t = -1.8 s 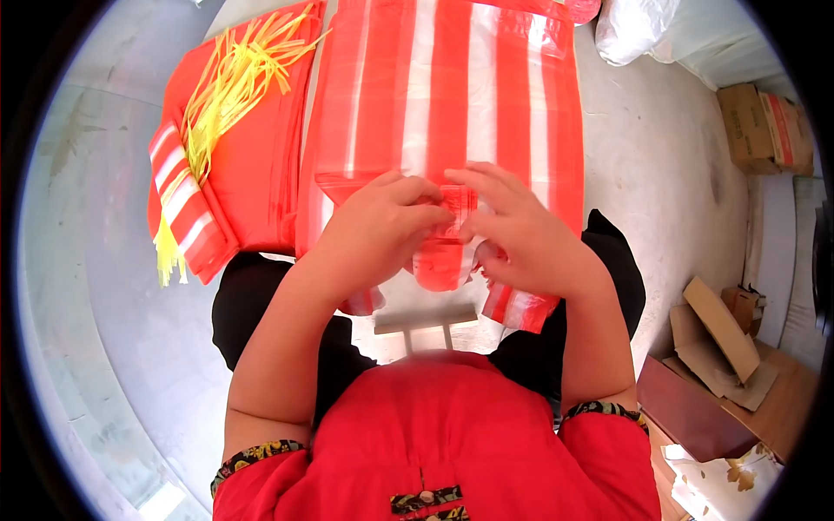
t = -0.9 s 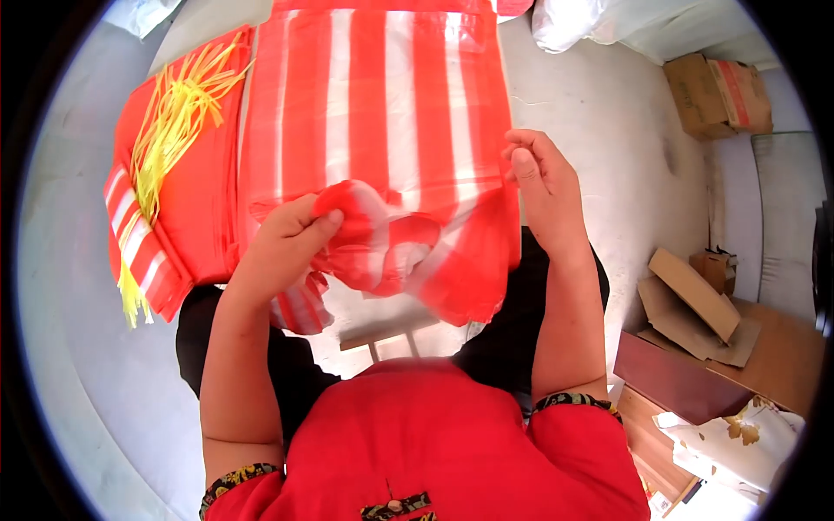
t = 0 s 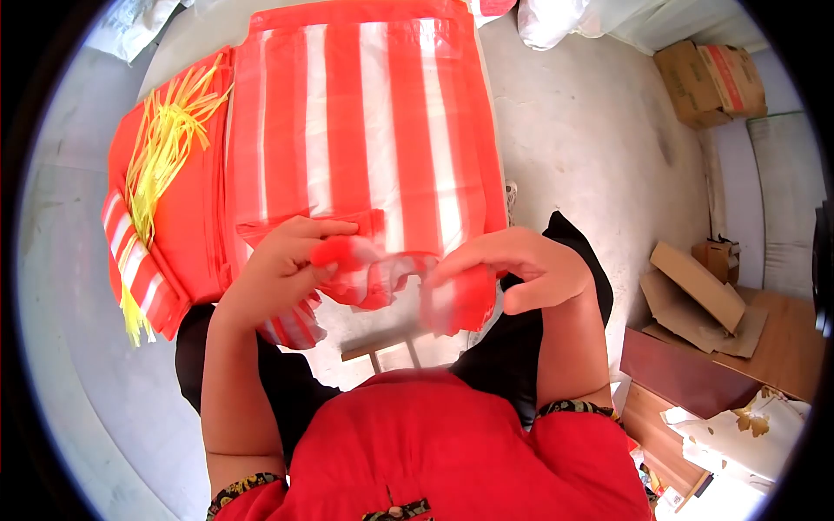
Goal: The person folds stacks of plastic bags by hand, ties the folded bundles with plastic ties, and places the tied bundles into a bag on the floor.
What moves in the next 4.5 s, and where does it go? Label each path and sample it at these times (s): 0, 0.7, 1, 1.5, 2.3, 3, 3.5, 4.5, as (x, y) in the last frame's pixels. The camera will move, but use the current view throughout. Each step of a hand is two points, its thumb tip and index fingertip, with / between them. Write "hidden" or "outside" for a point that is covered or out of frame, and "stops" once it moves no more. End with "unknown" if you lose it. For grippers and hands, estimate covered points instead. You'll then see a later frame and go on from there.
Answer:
red and white striped plastic bag bundle: (367, 154) (349, 150) (347, 149) (347, 146) (347, 146) (354, 147) (342, 145) (342, 141)
left hand: (331, 266)/(350, 250) (327, 289)/(334, 278) (323, 287)/(343, 276) (325, 288)/(354, 267) (331, 295)/(350, 269) (348, 249)/(339, 235) (343, 229)/(334, 221) (287, 254)/(314, 213)
right hand: (505, 306)/(439, 276) (404, 214)/(364, 187) (405, 209)/(362, 173) (374, 201)/(351, 170) (358, 215)/(349, 185) (367, 213)/(347, 192) (371, 266)/(361, 248) (395, 228)/(365, 209)

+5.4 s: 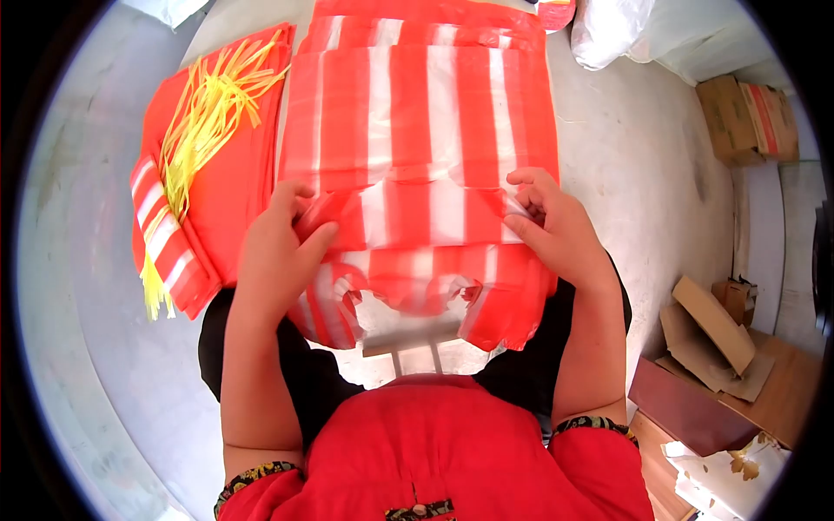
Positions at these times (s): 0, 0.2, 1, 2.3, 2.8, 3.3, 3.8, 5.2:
red and white striped plastic bag bundle: (412, 154) (414, 153) (414, 156) (419, 149) (435, 176) (440, 197) (450, 195) (442, 197)
left hand: (328, 226)/(307, 195) (310, 231)/(298, 199) (316, 215)/(309, 208) (327, 243)/(347, 196) (304, 245)/(312, 222) (328, 186)/(311, 177) (316, 179)/(310, 166) (315, 219)/(331, 181)
right hand: (513, 216)/(511, 187) (516, 205)/(514, 193) (433, 182)/(428, 152) (514, 229)/(483, 193) (553, 224)/(547, 206) (555, 207)/(559, 212) (560, 204)/(561, 213) (552, 243)/(542, 196)

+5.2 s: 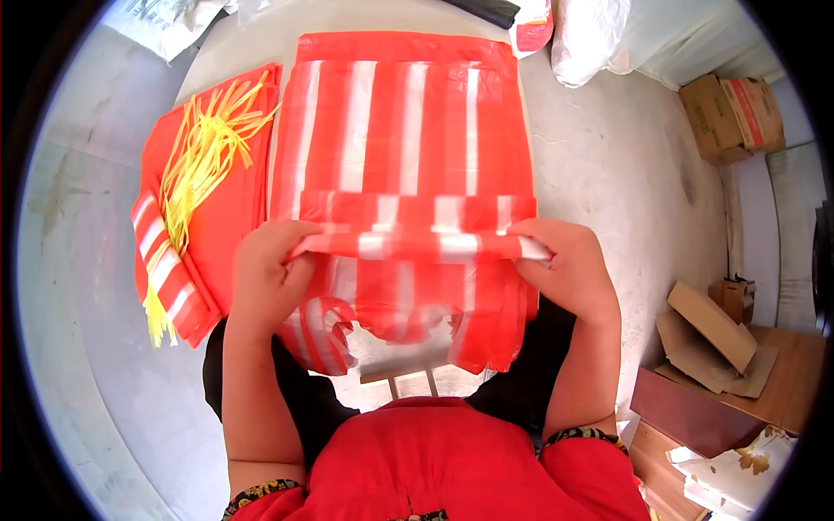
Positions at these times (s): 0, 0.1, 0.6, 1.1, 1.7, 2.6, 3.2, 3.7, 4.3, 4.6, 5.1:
red and white striped plastic bag bundle: (417, 232) (414, 230) (408, 207) (410, 201) (436, 157) (415, 230) (416, 224) (412, 225) (414, 228) (420, 230) (479, 210)
yellow plastic tie: hidden hidden hidden hidden hidden hidden hidden hidden hidden (212, 218) (342, 233)
left hand: (304, 257)/(316, 221) (299, 244)/(295, 206) (373, 235)/(393, 189) (353, 220)/(363, 192) (362, 254)/(365, 219) (334, 248)/(338, 207) (254, 174)/(224, 163) (217, 218)/(192, 202) (226, 234)/(224, 222) (226, 200)/(230, 202) (401, 229)/(413, 213)
right hand: (525, 268)/(513, 224) (523, 240)/(524, 198) (427, 243)/(412, 191) (469, 215)/(448, 192) (546, 171)/(545, 141) (417, 238)/(410, 206) (422, 241)/(414, 207) (420, 240)/(412, 210) (424, 240)/(417, 210) (437, 237)/(425, 204) (495, 255)/(491, 202)

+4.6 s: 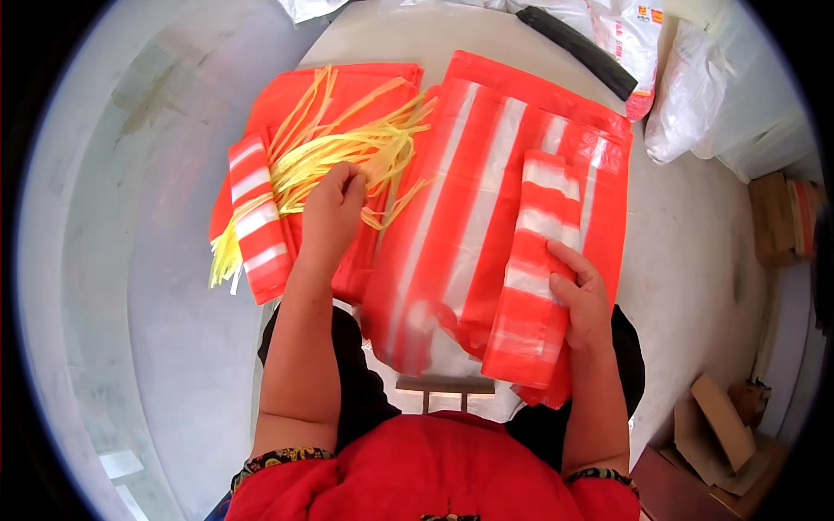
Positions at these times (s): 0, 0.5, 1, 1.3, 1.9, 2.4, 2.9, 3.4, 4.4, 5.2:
red and white striped plastic bag bundle: (537, 267) (592, 265) (495, 262) (499, 264) (510, 273) stops
yellow plastic tie: (341, 190) (476, 250) (542, 267) (538, 265) (550, 280) (502, 240) (504, 254) (497, 244) (521, 264) (511, 259)
left hand: (363, 179)/(365, 183) (531, 262)/(539, 252) (480, 262)/(463, 211) (476, 265)/(473, 214) (495, 275)/(496, 227) (475, 253)/(476, 247) (454, 235)/(447, 235) (500, 289)/(508, 279) (509, 269)/(508, 262) (481, 241)/(477, 237)
right hand: (551, 277)/(545, 246) (594, 305)/(604, 261) (539, 276)/(542, 239) (550, 278)/(550, 271) (560, 299)/(539, 287) (531, 273)/(517, 241) (526, 280)/(522, 262) (508, 279)/(502, 257) (534, 273)/(526, 257) (537, 272)/(538, 263)

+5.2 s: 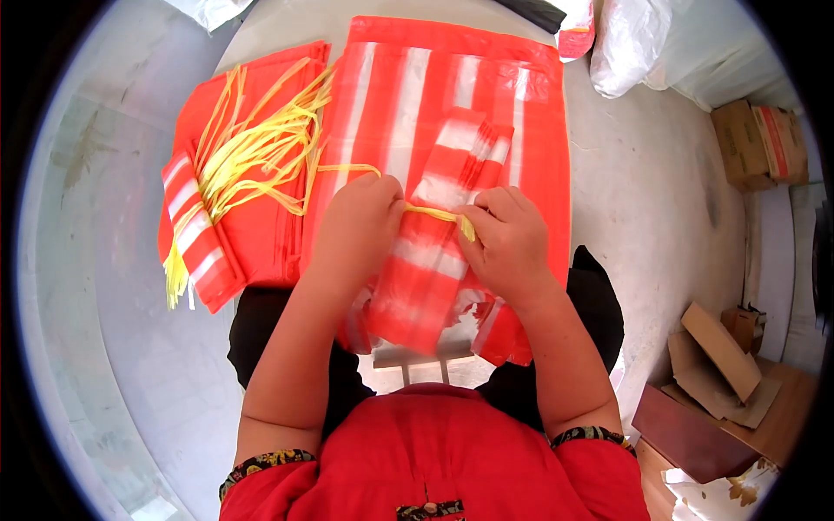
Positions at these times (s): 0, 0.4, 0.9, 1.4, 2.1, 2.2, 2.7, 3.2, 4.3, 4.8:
red and white striped plastic bag bundle: (438, 232) (465, 237) (462, 238) (470, 236) (470, 238) (470, 238) (469, 238) (467, 240) (465, 236) (429, 243)
yellow plastic tie: (431, 212) (454, 227) (453, 229) (449, 225) (462, 231) (468, 230) (461, 213) (453, 231) (455, 231) (436, 231)
left hand: (397, 200)/(392, 197) (421, 227)/(410, 232) (422, 226)/(410, 229) (424, 246)/(405, 255) (447, 236)/(451, 212) (448, 236)/(448, 221) (447, 245)/(445, 236) (439, 228)/(438, 224) (427, 233)/(422, 225) (408, 211)/(434, 204)
right hand: (464, 221)/(462, 211) (491, 216)/(496, 216) (479, 231)/(483, 238) (449, 239)/(467, 242) (456, 237)/(463, 238) (458, 239)/(464, 238) (461, 232)/(449, 212) (467, 244)/(458, 225) (495, 234)/(504, 193) (492, 230)/(500, 174)

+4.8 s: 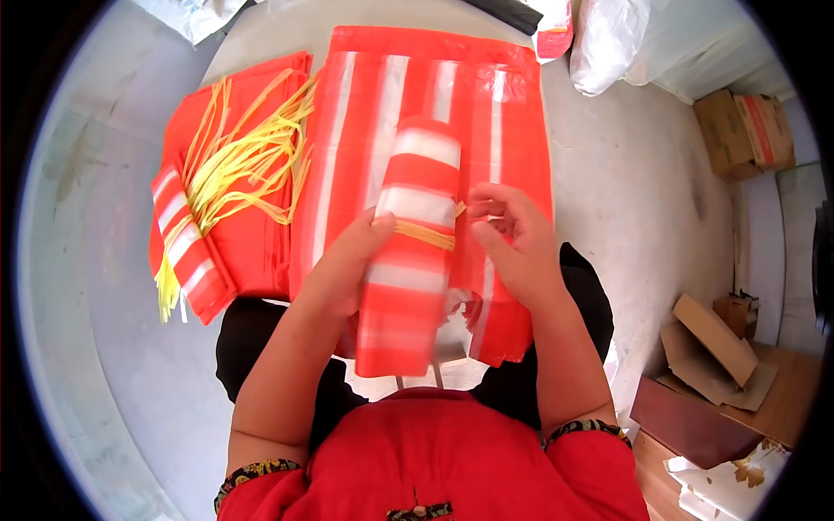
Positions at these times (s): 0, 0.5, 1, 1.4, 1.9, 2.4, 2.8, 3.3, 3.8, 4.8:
red and white striped plastic bag bundle: (413, 245) (454, 216) (459, 233) (463, 217) (476, 209) (493, 213) (590, 240) (641, 371) (562, 386) (560, 385)
yellow plastic tie: (420, 233) (452, 233) (451, 220) (463, 195) (479, 190) (494, 196) (606, 197) (648, 364) (563, 385) (557, 389)
left hand: (391, 214)/(417, 207) (445, 259)/(437, 235) (445, 245)/(438, 215) (451, 255)/(438, 209) (449, 270)/(437, 222) (379, 211)/(375, 161) (381, 209)/(380, 160) (372, 197)/(373, 157) (368, 195)/(370, 157) unknown
right hand: (473, 229)/(479, 174) (491, 203)/(513, 155) (482, 220)/(470, 186) (495, 198)/(486, 171) (478, 224)/(488, 167) (500, 228)/(506, 169) (615, 236)/(616, 176) (645, 378)/(659, 353) (558, 393)/(570, 378) (534, 407)/(558, 406)

